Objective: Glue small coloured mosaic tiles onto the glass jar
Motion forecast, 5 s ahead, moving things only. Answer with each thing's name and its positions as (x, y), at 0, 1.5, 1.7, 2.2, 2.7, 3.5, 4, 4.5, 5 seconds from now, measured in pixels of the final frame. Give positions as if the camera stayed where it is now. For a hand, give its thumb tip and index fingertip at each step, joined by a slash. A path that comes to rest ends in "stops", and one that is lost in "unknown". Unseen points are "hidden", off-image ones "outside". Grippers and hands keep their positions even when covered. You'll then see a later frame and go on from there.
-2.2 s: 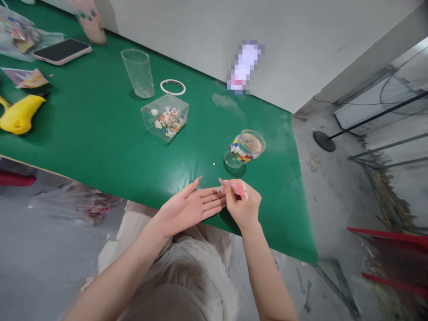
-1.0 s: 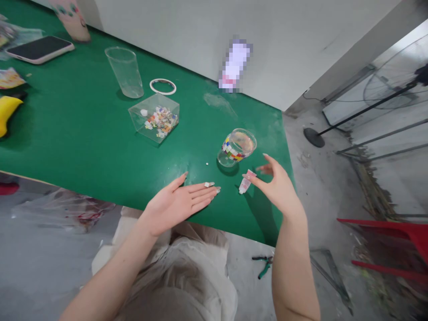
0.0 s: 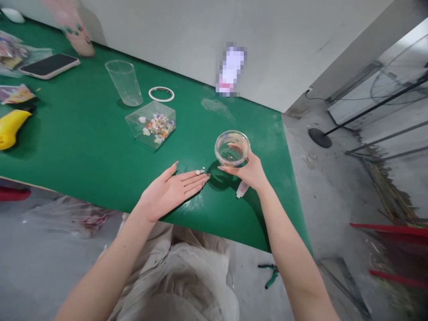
glass jar with coloured mosaic tiles: (232, 151) (217, 174) (218, 175) (216, 178) (264, 157) (254, 165) (220, 182) (214, 180) (212, 179)
small white mosaic tile: (197, 172) hidden hidden hidden (215, 179) (213, 184) hidden hidden hidden
left hand: (180, 165)/(200, 173) (192, 155)/(216, 169) (192, 156)/(216, 170) (192, 155)/(213, 167) (207, 181)/(217, 172) (209, 185)/(218, 179) (204, 180)/(211, 181) (191, 169)/(210, 171) (191, 166)/(215, 171)
right hand: (220, 168)/(229, 148) (228, 171)/(226, 150) (227, 171)/(225, 151) (226, 172)/(225, 152) (236, 167)/(257, 138) (231, 170)/(244, 144) (227, 174)/(226, 154) (227, 175)/(224, 153) (224, 177)/(221, 154)

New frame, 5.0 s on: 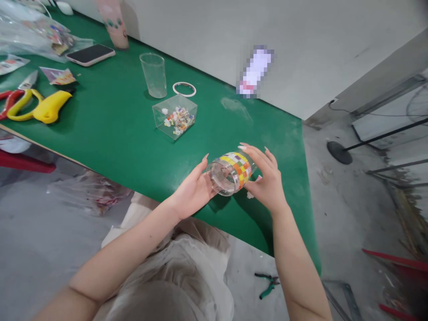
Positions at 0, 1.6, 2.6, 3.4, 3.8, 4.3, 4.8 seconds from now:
glass jar with coloured mosaic tiles: (231, 172) (233, 168) (238, 166) (236, 166) (237, 165) stops
left hand: (209, 158)/(231, 166) (209, 156)/(217, 152) (220, 150)/(228, 146) (209, 147)/(238, 158) (211, 148)/(239, 159) (212, 147)/(239, 156) (211, 145)/(242, 156)
right hand: (238, 174)/(240, 151) (239, 174)/(242, 150) (242, 173)/(247, 150) stops

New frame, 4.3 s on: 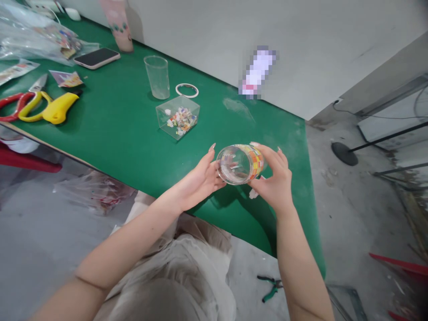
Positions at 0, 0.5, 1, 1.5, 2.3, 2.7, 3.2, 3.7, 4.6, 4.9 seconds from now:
glass jar with coloured mosaic tiles: (241, 164) (241, 164) (241, 164) (269, 148) (259, 155) stops
left hand: (214, 147)/(242, 156) (213, 145)/(244, 156) (214, 145)/(245, 157) (209, 144)/(229, 151) (249, 193)/(268, 186) (266, 202)/(263, 199) (260, 169)/(265, 184) (208, 145)/(244, 164) (175, 144)/(222, 152) (171, 144)/(219, 149)
right hand: (246, 173)/(252, 149) (246, 173)/(252, 149) (246, 172)/(251, 150) (247, 166)/(261, 148) (239, 167)/(252, 151) (249, 181)/(262, 150) (263, 178)/(290, 146) (246, 187)/(250, 166) (243, 173)/(244, 185) (244, 181)/(231, 193)

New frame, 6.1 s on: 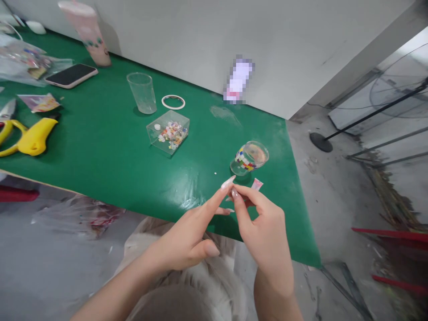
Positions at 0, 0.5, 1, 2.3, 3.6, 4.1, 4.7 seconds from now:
left hand: (215, 247)/(232, 185) (187, 221)/(212, 173) (178, 225)/(212, 174) (153, 186)/(205, 165) (187, 245)/(209, 176) (157, 192)/(203, 164) (164, 185)/(217, 172)
right hand: (237, 195)/(228, 188) (234, 196)/(227, 191) (235, 196)/(229, 189) (238, 208)/(231, 206) (227, 201)/(223, 199) (232, 206)/(225, 204) (231, 208)/(223, 202)

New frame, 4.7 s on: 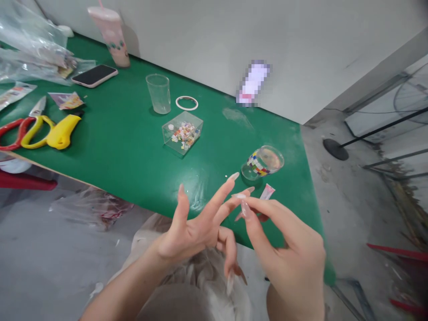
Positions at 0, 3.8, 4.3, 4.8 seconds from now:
left hand: (181, 185)/(235, 176) (205, 209)/(237, 185) (223, 249)/(237, 187) (249, 279)/(239, 186)
right hand: (249, 214)/(241, 207) (243, 203)/(238, 198) (245, 206)/(241, 197) (246, 207)/(239, 199)

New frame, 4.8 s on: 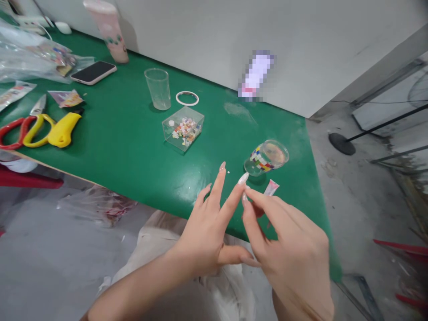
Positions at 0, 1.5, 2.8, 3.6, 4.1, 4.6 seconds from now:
left hand: (254, 278)/(242, 181) (260, 281)/(243, 182) (264, 261)/(241, 182) (194, 187)/(247, 180) (203, 189)/(250, 176) (228, 187)/(252, 177)
right hand: (250, 203)/(243, 194) (253, 201)/(244, 191) (248, 198)/(243, 194) (275, 217)/(265, 205) (265, 210)/(253, 199) (253, 189)/(243, 191)

